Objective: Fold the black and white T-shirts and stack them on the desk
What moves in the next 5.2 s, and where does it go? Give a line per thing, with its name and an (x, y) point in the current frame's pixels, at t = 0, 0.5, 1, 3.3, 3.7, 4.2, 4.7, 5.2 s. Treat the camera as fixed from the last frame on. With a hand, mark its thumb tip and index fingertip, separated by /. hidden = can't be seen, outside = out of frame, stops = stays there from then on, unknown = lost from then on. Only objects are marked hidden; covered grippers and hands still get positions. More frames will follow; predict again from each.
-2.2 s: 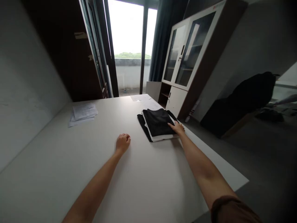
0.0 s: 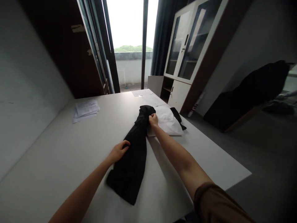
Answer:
plain black T-shirt: (133, 155) (89, 157) (17, 160) stops
white T-shirt: (166, 121) (166, 121) (162, 120) (26, 180) (35, 169) stops
cream-white T-shirt: hidden hidden hidden (159, 120) (158, 121) (158, 121) (155, 129) (159, 148)
right hand: (152, 117)/(151, 116) (119, 122)/(118, 122) (149, 115)/(151, 116) (107, 118)/(107, 118) (151, 115)/(154, 113) (162, 115)/(163, 117) (163, 164)/(164, 164) (161, 118)/(165, 114)

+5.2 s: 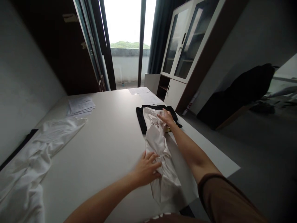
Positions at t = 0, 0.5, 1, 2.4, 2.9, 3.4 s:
cream-white T-shirt: (157, 146) (92, 148) outside stops
black T-shirt with white and yellow print: (171, 116) (171, 116) (158, 118) (128, 150) (68, 164) outside
left hand: (161, 179)/(163, 167) (63, 153)/(63, 167) (22, 188)/(25, 187) (110, 169)/(120, 154) unknown
right hand: (158, 115)/(161, 112) (117, 108)/(118, 111) (134, 111)/(136, 110) (137, 117)/(138, 115) (97, 112)/(97, 110) (146, 114)/(147, 115)

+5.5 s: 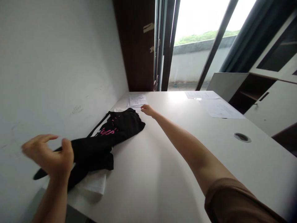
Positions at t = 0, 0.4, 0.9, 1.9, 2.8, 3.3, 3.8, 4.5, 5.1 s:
left hand: (80, 138)/(75, 134) (136, 145)/(138, 141) (135, 129)/(134, 126) (145, 140)/(146, 134) (146, 141)/(147, 135) (149, 143)/(149, 135) (150, 145)/(151, 135) (150, 145)/(151, 135) (152, 144)/(152, 134)
right hand: (141, 110)/(141, 109) (170, 132)/(167, 132) (180, 143)/(176, 143) (179, 148)/(175, 146) (180, 150)/(176, 142) (180, 152)/(176, 143) (179, 154)/(177, 142) unknown

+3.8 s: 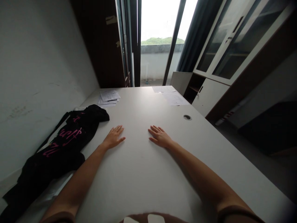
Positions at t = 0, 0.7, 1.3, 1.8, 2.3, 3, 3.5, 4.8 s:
black T-shirt with pink lettering: (63, 142) (63, 142) (63, 142) (60, 143) (95, 135) (121, 133) (132, 135) hidden
left hand: (125, 137)/(125, 128) (124, 138)/(125, 128) (126, 136)/(126, 127) (101, 122)/(99, 119) (144, 113)/(146, 116) (136, 150)/(135, 145) (165, 161)/(169, 161) (179, 165)/(179, 167)

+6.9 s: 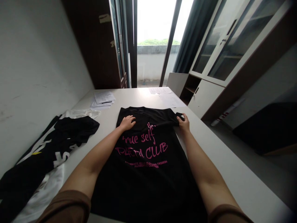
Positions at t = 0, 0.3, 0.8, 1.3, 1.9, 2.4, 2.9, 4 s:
black T-shirt with pink lettering: (143, 152) (143, 152) (141, 153) (142, 153) (140, 151) (138, 144) (139, 147) (131, 147)
left hand: (135, 122)/(135, 119) (135, 127)/(134, 120) (136, 125)/(134, 118) (119, 120)/(117, 117) (122, 119)/(124, 114) (119, 115)/(119, 110) (150, 135)/(150, 127) (152, 142)/(156, 133)
right hand: (177, 117)/(182, 113) (172, 119)/(175, 116) (147, 109)/(145, 106) (158, 114)/(160, 112) (154, 115)/(151, 111) (152, 112)/(152, 108) (163, 139)/(162, 133) (151, 169)/(151, 169)

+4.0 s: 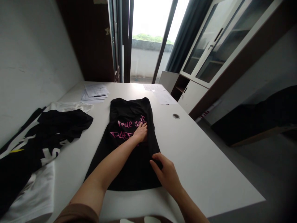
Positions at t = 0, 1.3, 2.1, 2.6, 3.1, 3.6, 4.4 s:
black T-shirt with pink lettering: (130, 141) (131, 143) (129, 142) (128, 143) (133, 145) (137, 146) (139, 146)
left hand: (149, 136)/(152, 128) (142, 127)/(143, 127) (112, 136)/(111, 129) (106, 142)/(102, 138) (121, 145)/(119, 140) (136, 170)/(137, 166) (135, 181)/(133, 183)
right hand: (153, 160)/(153, 160) (148, 120)/(145, 116) (138, 123)/(141, 118) (127, 126)/(126, 119) (121, 139)/(118, 132) (126, 132)/(121, 131) (127, 135)/(121, 132)

